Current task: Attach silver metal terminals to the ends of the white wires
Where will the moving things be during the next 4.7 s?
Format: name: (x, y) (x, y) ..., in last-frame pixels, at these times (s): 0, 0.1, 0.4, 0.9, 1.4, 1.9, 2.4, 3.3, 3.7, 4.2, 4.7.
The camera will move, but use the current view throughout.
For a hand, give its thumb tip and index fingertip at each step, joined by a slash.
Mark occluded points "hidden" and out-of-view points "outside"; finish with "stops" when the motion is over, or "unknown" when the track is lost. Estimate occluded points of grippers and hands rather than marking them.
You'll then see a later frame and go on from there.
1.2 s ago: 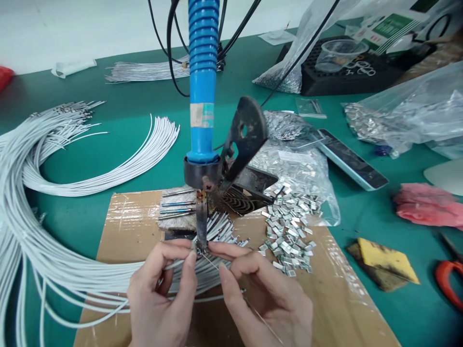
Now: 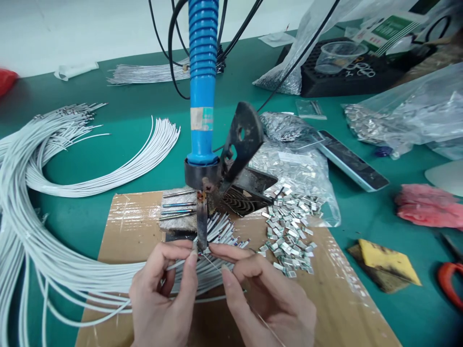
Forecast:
thin solder wire: (245, 300) (245, 300) (245, 300) (245, 300) (245, 301) (247, 301) (245, 302) (245, 303) (246, 303) (254, 292) (251, 297)
silver metal terminal: (200, 252) (201, 252) (200, 251) (200, 251) (200, 251) (200, 251) (200, 250) (200, 251) (200, 251) (201, 257) (203, 266)
white wire: (174, 266) (175, 266) (175, 266) (175, 266) (175, 265) (176, 265) (175, 264) (175, 265) (174, 266) (178, 275) (180, 276)
left hand: (194, 251)/(189, 260) (195, 251)/(189, 261) (195, 251)/(190, 260) (195, 251)/(191, 261) (196, 251)/(190, 261) (196, 252)/(191, 261) (196, 251)/(189, 259) (195, 251)/(189, 260) (195, 252)/(189, 261) (194, 263)/(193, 271) (199, 268)/(198, 278)
right hand: (224, 266)/(227, 293) (225, 265)/(227, 294) (223, 265)/(226, 294) (225, 265)/(226, 292) (225, 265)/(226, 293) (225, 263)/(227, 292) (223, 266)/(225, 290) (221, 266)/(224, 289) (224, 265)/(225, 292) (229, 248)/(220, 262) (216, 256)/(215, 282)

